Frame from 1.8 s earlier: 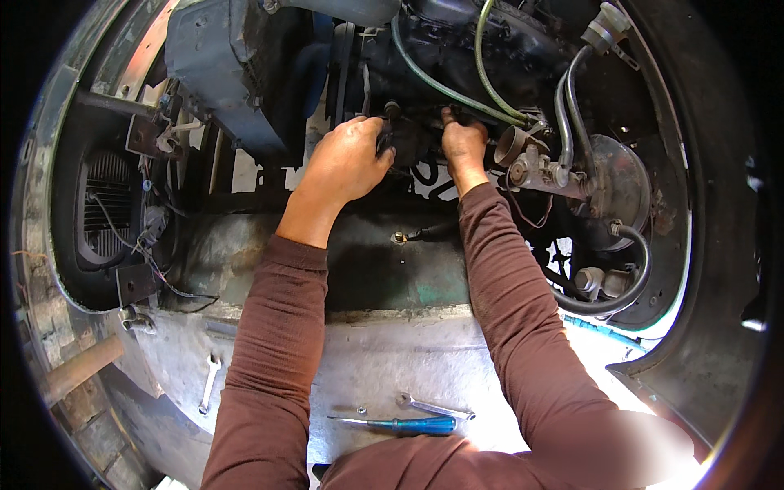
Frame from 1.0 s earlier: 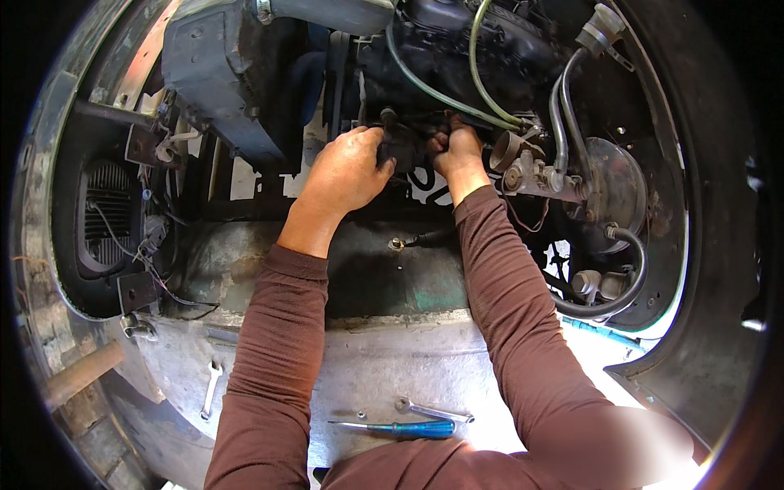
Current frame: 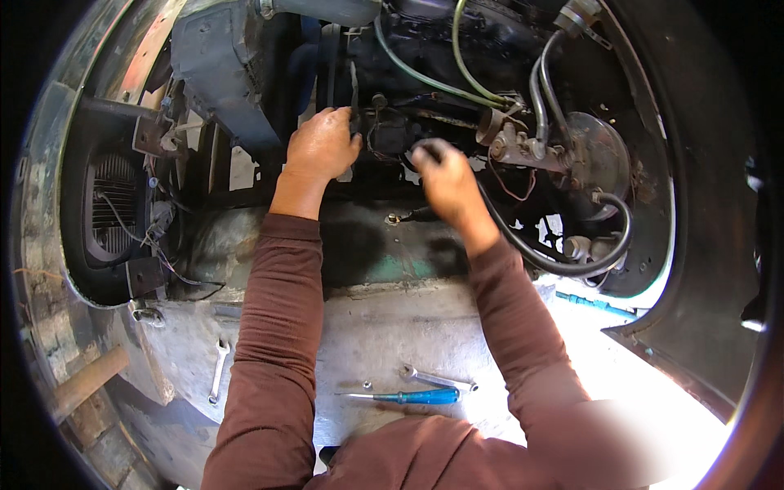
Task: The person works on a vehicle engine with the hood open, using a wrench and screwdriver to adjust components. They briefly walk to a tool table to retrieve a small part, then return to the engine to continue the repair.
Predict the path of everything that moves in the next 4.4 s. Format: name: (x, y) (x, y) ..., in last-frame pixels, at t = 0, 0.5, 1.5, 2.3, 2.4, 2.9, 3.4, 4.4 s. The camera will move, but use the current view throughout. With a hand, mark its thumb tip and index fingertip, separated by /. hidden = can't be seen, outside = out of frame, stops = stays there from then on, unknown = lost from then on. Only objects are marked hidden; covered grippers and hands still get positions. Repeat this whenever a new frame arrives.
left hand: (359, 135)/(349, 117) (366, 143)/(354, 124) (366, 147)/(357, 129) (377, 152)/(367, 133) (379, 153)/(369, 134) (372, 152)/(360, 128) unknown
right hand: (423, 157)/(420, 157) (488, 288)/(491, 281) (420, 111)/(421, 116) (427, 91)/(423, 94) (428, 92)/(423, 95) (427, 93)/(418, 89) (427, 92)/(418, 95) (479, 345)/(482, 329)

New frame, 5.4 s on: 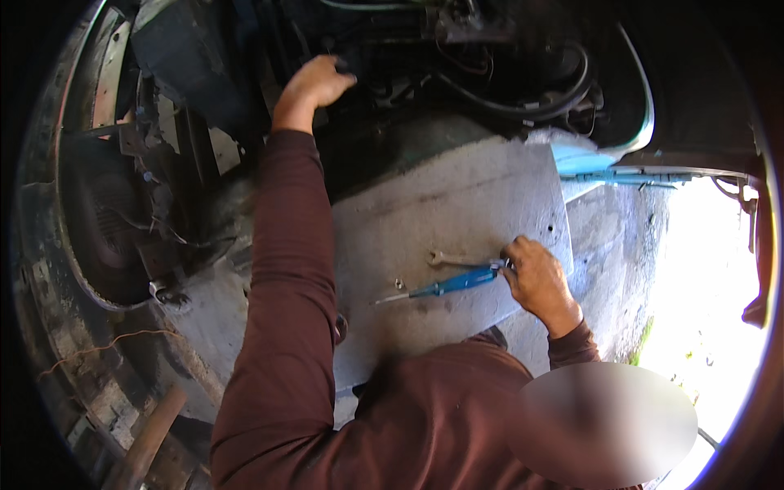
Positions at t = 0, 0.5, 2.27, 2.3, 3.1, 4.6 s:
silver combination wrench: (469, 262) (459, 181) (355, 65) (354, 66) (353, 38) (373, 45)
left hand: (354, 79)/(340, 65) (348, 82)/(333, 66) (342, 77)/(330, 68) (339, 77)/(330, 71) (335, 45)/(328, 44) (363, 62)/(352, 62)
right hand: (506, 270)/(508, 259) (501, 188)/(507, 179) (360, 64)/(363, 51) (360, 62)/(363, 49) (376, 35)/(367, 34) (378, 36)/(366, 39)

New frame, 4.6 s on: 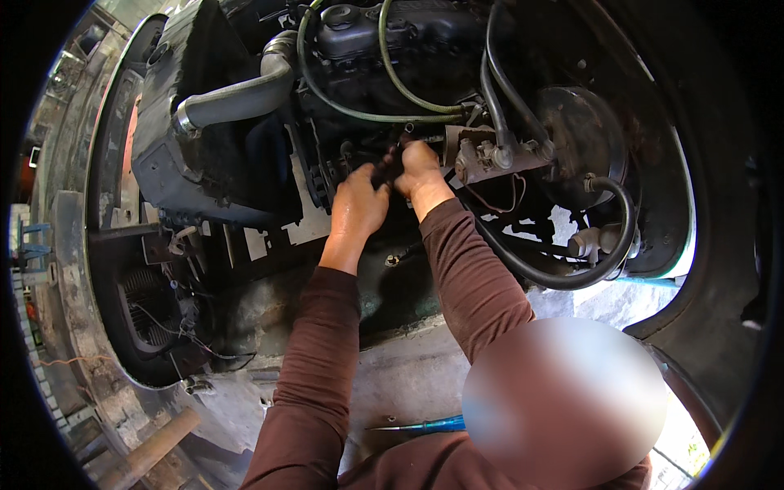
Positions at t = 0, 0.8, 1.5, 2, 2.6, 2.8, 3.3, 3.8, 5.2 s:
silver combination wrench: (394, 149) (400, 143) (407, 141) (408, 141) (409, 142) (410, 133) (390, 151) (367, 162) (371, 151)
left hand: (381, 178)/(371, 175) (378, 144)/(370, 137) (397, 136)/(378, 128) (399, 135)/(379, 126) (399, 136)/(377, 125) (390, 141)/(371, 123) (352, 224)/(340, 207) (331, 203)/(318, 188) (330, 187)/(320, 166)
right hand: (402, 133)/(390, 136) (418, 142)/(414, 128) (412, 138)/(412, 128) (408, 148)/(406, 136) (417, 138)/(419, 117) (407, 140)/(411, 122) (389, 140)/(380, 143) (372, 132)/(365, 137) (376, 122)/(374, 123)

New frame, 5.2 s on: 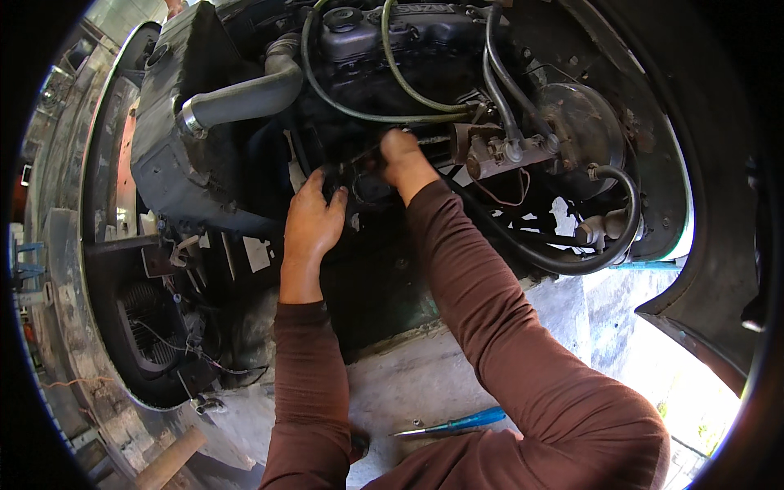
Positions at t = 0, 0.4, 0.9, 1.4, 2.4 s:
left hand: (338, 189)/(325, 170) (326, 183)/(310, 163) (329, 184)/(316, 168) stops

